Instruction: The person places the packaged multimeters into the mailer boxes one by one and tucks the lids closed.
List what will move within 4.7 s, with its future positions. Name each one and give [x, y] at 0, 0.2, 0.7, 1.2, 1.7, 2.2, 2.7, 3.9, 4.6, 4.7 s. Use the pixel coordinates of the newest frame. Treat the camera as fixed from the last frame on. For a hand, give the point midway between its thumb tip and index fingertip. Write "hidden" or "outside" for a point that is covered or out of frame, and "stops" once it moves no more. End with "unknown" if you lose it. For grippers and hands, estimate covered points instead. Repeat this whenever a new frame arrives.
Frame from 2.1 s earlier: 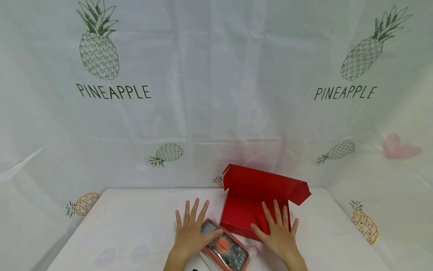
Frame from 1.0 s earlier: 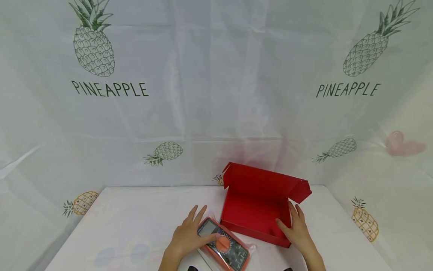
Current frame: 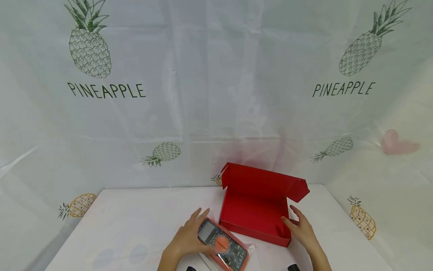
left hand: [214, 231] [218, 235] [218, 242] [220, 247] [224, 250] stops

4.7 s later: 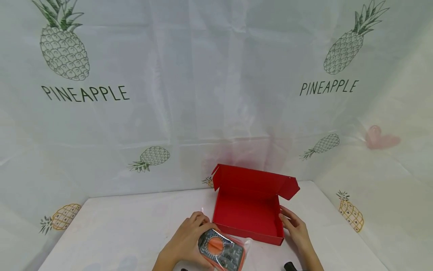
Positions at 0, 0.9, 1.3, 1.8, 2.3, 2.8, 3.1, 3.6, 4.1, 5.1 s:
orange multimeter in clear plastic bag: [217, 246] [225, 239] [227, 238] [231, 231] [236, 229] [240, 227] [243, 226] [245, 222] [246, 217] [251, 210]
left hand: [219, 251] [225, 243] [228, 241] [231, 234] [236, 231] [241, 230] [244, 229] [245, 225] [246, 220] [250, 213]

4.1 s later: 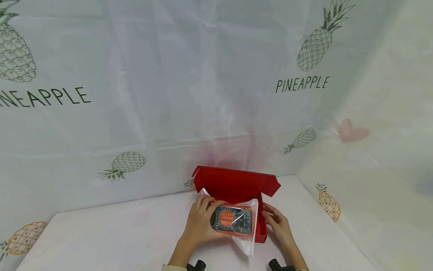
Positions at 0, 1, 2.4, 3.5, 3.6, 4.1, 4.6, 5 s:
orange multimeter in clear plastic bag: [229, 219] [234, 211] [238, 207] [239, 208] [239, 208] [238, 211] stops
left hand: [229, 222] [233, 214] [237, 210] [237, 212] stops

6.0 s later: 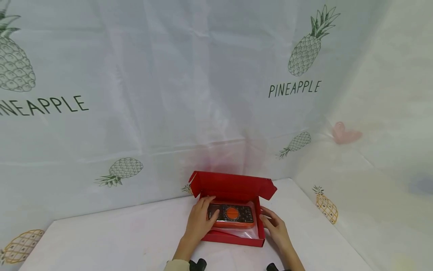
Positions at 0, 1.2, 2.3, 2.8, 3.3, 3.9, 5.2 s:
left hand: [218, 207] [190, 199] [194, 201] [195, 203] [194, 200] [192, 190] [200, 168]
right hand: [263, 214] [276, 206] [268, 212] [268, 214] [268, 211] [273, 202] [272, 176]

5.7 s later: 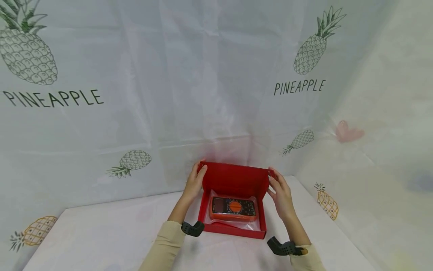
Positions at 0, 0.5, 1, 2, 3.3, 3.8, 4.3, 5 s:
red cardboard mailer box: [234, 197] [234, 200] [234, 202] [233, 204] [233, 210] stops
left hand: [206, 163] [205, 166] [204, 170] [203, 178] [201, 193] [200, 200] [200, 208] [199, 215]
right hand: [273, 173] [270, 178] [274, 180] [275, 187] [274, 201] [275, 208] [274, 218] [273, 225]

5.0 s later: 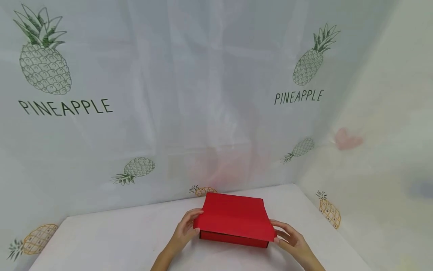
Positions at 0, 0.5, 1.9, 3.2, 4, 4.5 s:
left hand: [202, 222] [202, 227] [201, 234] [200, 238] [201, 238] [202, 235]
right hand: [275, 232] [273, 237] [270, 243] [271, 245] [271, 248] [270, 243]

